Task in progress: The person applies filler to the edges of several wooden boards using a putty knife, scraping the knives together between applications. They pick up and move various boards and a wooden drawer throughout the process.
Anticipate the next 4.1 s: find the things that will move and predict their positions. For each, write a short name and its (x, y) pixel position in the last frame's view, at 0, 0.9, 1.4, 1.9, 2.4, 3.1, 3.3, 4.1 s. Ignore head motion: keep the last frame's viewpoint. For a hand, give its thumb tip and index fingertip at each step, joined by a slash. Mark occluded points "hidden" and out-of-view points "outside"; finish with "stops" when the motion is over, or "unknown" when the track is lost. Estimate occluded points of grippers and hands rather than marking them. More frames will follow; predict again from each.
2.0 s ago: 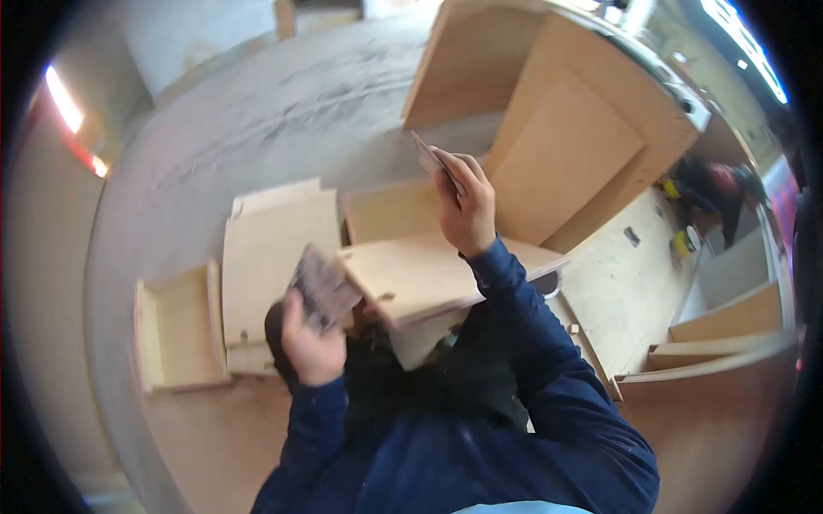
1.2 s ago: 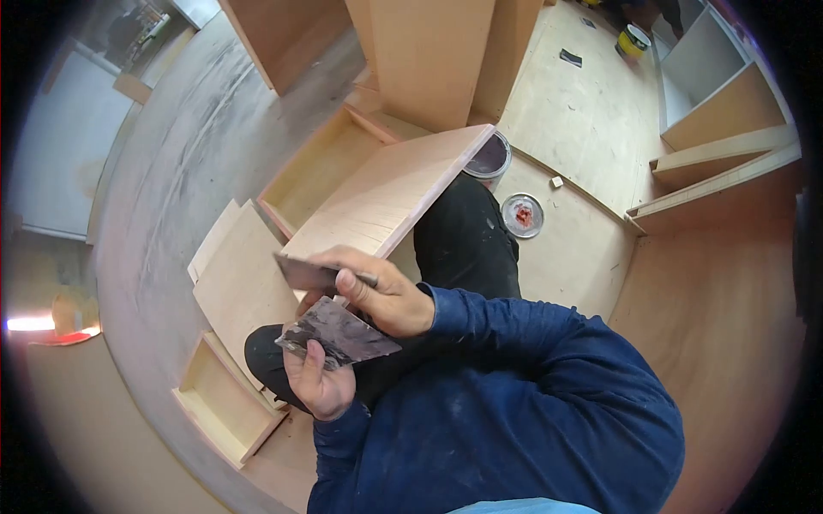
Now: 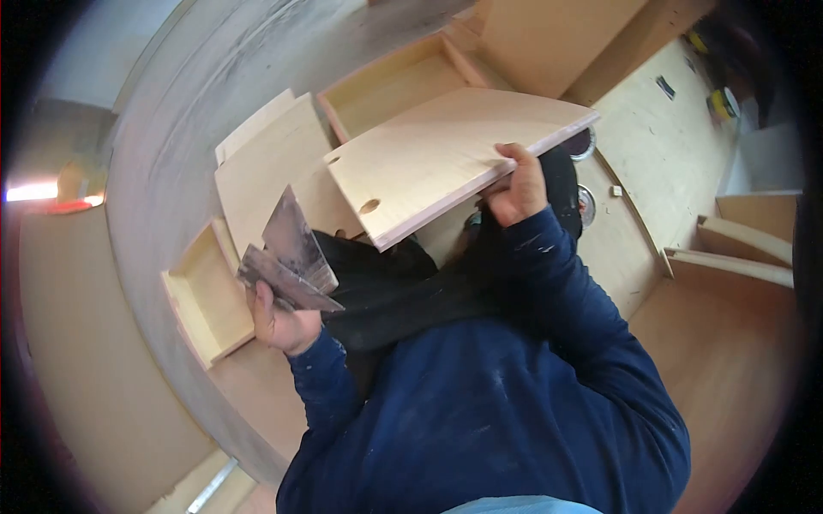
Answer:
putty-stained metal scraper: (298, 244) (247, 229) (352, 190) (396, 150) (426, 183) (471, 238) (428, 220) (383, 199)
smooth gray metal scraper: (288, 283) (249, 245) hidden hidden hidden hidden hidden hidden
plywood door panel with pink filled edges: (450, 157) (454, 121) (432, 94) (431, 69) (472, 64) (487, 69) (487, 35) (474, 4)
left hand: (257, 286)/(251, 255) (229, 268)/(203, 226) (343, 189)/(315, 132) (367, 153)/(334, 119) (423, 178)/(386, 139) (454, 245)/(439, 161) (417, 225)/(374, 161) (376, 200)/(343, 178)
right hand: (500, 145)/(490, 142) (522, 122)/(492, 108) (435, 114)/(474, 73) (313, 146)/(403, 82) (390, 119)/(471, 88) (557, 79)/(572, 65) (576, 17)/(591, 4) outside

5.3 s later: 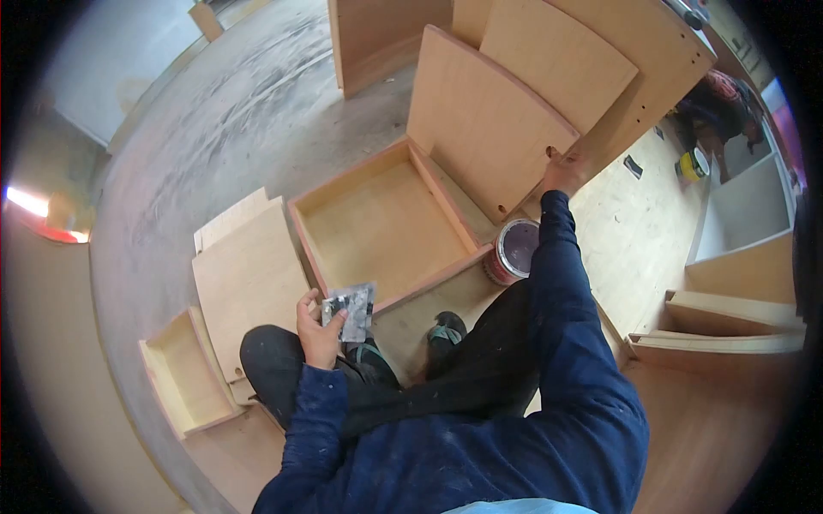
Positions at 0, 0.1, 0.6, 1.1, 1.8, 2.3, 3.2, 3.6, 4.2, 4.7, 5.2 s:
putty-stained metal scraper: (350, 311) (343, 308) (195, 369) (194, 362) (191, 390) (193, 389) (186, 395) (191, 376) (195, 369) (201, 353) (201, 359)
plywood door panel with bare edges: (252, 283) (252, 283) (252, 283) (252, 283) (272, 261) (346, 225) (343, 235) (374, 221) (447, 263) (446, 261) (432, 247)
left hand: (344, 313)/(319, 289) (338, 312)/(320, 292) (195, 379)/(191, 367) (191, 384)/(187, 361) (196, 409)/(189, 392) (192, 406)/(184, 392) (189, 402)/(187, 397) (191, 384)/(188, 366) (195, 379)/(186, 360) (200, 366)/(192, 348) (200, 371)/(193, 356)
right hand: (558, 146)/(576, 148) (563, 148)/(584, 152) (344, 308)/(345, 303) (310, 332)/(315, 323) (324, 245)/(322, 246) (444, 194)/(445, 189) (323, 320)/(316, 295) (408, 273)/(392, 259) (526, 272)/(503, 265) (448, 340)/(421, 314) (405, 311)/(389, 299)

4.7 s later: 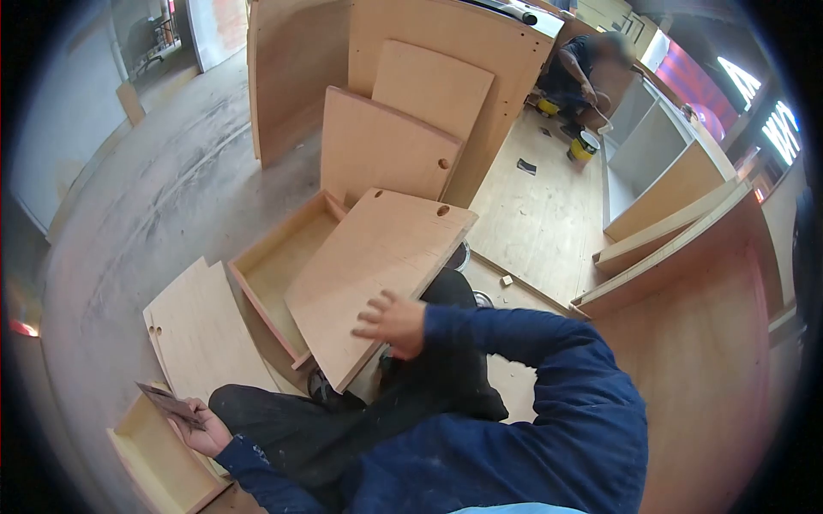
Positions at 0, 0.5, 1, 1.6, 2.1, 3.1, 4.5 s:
putty-stained metal scraper: (170, 405) (171, 413) (171, 413) (174, 416) (213, 385) (234, 370) (290, 352)
smooth gray metal scraper: hidden hidden hidden hidden (220, 395) (402, 252) (394, 355)
plywood door panel with bare edges: (373, 276) (354, 267) (314, 295) (340, 312) (349, 305) (324, 330) (342, 319)
left hand: (171, 417)/(160, 401) (172, 425)/(162, 411) (171, 425)/(161, 412) (175, 429)/(163, 415) (197, 410)/(196, 389) (234, 379)/(220, 368) (271, 369)/(270, 360)
right hand: (394, 338)/(363, 319) (347, 315)/(331, 307) (337, 326)/(317, 320) (360, 362)/(344, 350) (331, 394)/(298, 355) (440, 251)/(418, 243) (405, 351)/(404, 344)

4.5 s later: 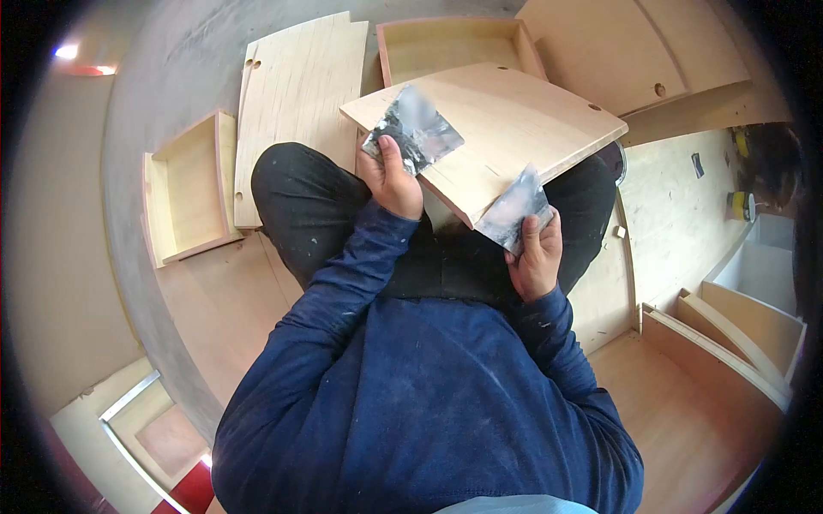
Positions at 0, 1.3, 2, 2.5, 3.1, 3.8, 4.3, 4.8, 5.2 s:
putty-stained metal scraper: (414, 130) (382, 72) (382, 73) (383, 74) (384, 74) (391, 74) (387, 79) (351, 95) (503, 187)
smooth gray metal scraper: (516, 211) (515, 155) (476, 216) (487, 216) (555, 130) (456, 237) (553, 144) (597, 181) (585, 189)
plywood door panel with bare edges: (495, 135) (479, 94) (483, 98) (485, 98) (482, 97) (490, 96) stops
left hand: (378, 136)/(383, 126) (353, 81)/(357, 80) (349, 84)/(357, 82) (352, 84)/(358, 81) (357, 82)/(359, 80) (357, 82)/(360, 77) (355, 78)/(358, 72) (323, 98)/(319, 85) (495, 176)/(471, 161)
right hand: (532, 216)/(532, 208) (541, 158)/(540, 146) (518, 191)/(521, 180) (515, 189)/(512, 187) (566, 149)/(563, 149) (483, 221)/(478, 203) (563, 182)/(567, 154) (586, 189)/(596, 179) (580, 201)/(589, 187)

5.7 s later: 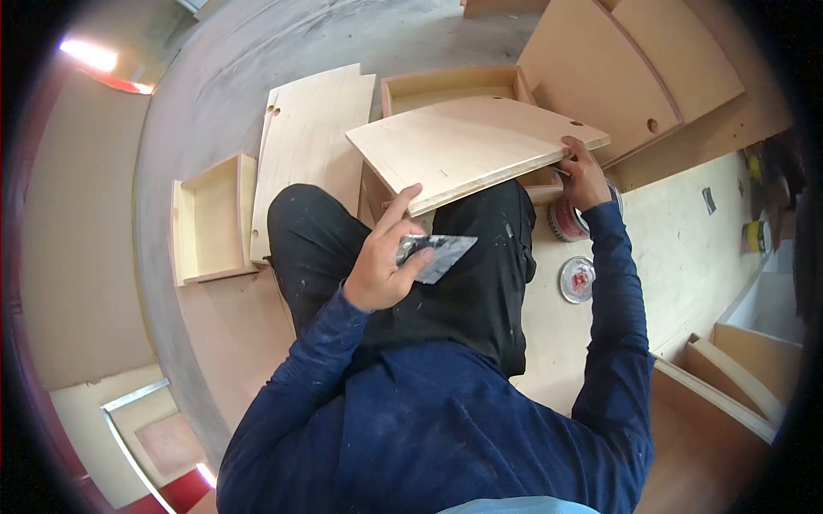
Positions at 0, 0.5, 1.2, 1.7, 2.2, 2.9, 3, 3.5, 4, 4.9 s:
putty-stained metal scraper: (435, 257) (363, 215) (340, 218) (529, 242) (538, 234) (523, 265) (521, 264) (514, 263) (559, 252) (562, 249)
smooth gray metal scraper: (562, 168) (544, 201) (572, 259) (559, 267) (558, 275) (588, 237) (579, 243) (597, 247) (614, 221) (612, 215)
plywood door panel with bare edges: (469, 148) (466, 156) (475, 165) stops
left hand: (425, 249)/(416, 236) (357, 206)/(353, 193) (319, 208)/(321, 196) (519, 225)/(522, 215) (529, 228)/(523, 218) (516, 252)/(513, 249) (515, 253)/(511, 250) (501, 249)/(501, 248) (553, 239)/(550, 239) (557, 236)/(557, 234)
right hand: (559, 175)/(559, 172) (551, 204)/(548, 198) (582, 270)/(585, 249) (548, 301)/(548, 278) (542, 299)/(552, 271) (579, 249)/(591, 235) (568, 256)/(577, 245) (597, 254)/(596, 255) (614, 228)/(618, 222) (586, 209)/(585, 204)

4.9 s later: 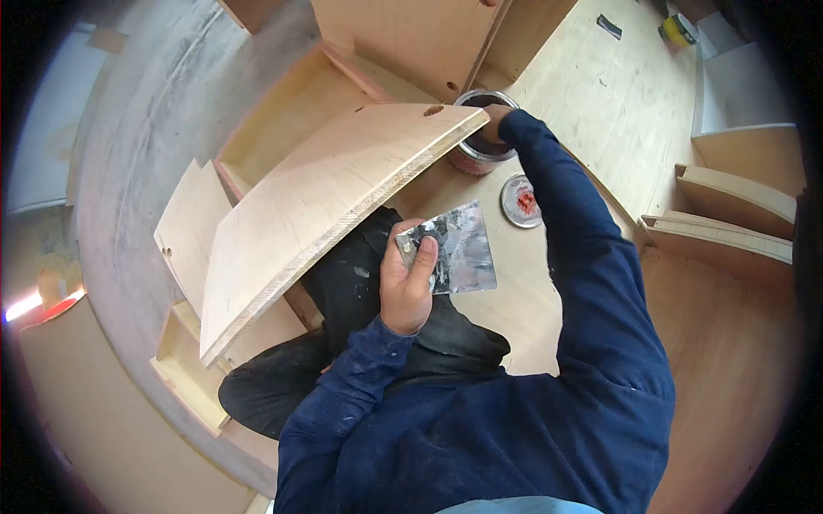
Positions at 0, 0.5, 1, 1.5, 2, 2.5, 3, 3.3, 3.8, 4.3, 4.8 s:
putty-stained metal scraper: (449, 249) (461, 236) (477, 202) (466, 223) (458, 222) (434, 217) (444, 229) (443, 228) (443, 227) (450, 228) (348, 301)
smooth gray metal scraper: (505, 130) (502, 126) (537, 189) (518, 229) (530, 218) (496, 241) (531, 237) (535, 222) (531, 213) (532, 220) (468, 304)
left hand: (432, 241)/(433, 233) (444, 233)/(446, 212) (453, 193)/(467, 181) (452, 214)/(454, 192) (437, 219)/(442, 195) (429, 221)/(404, 195) (415, 231)/(413, 194) (417, 229)/(415, 194) (416, 228)/(416, 196) (422, 228)/(425, 198) (317, 302)/(313, 270)
right hand: (479, 131)/(476, 126) (519, 139)/(511, 121) (553, 198)/(540, 177) (520, 254)/(503, 239) (552, 228)/(546, 188) (492, 255)/(484, 230) (527, 250)/(528, 228) (529, 239)/(533, 214) (529, 229)/(530, 207) (535, 232)/(536, 208) (482, 317)/(437, 320)

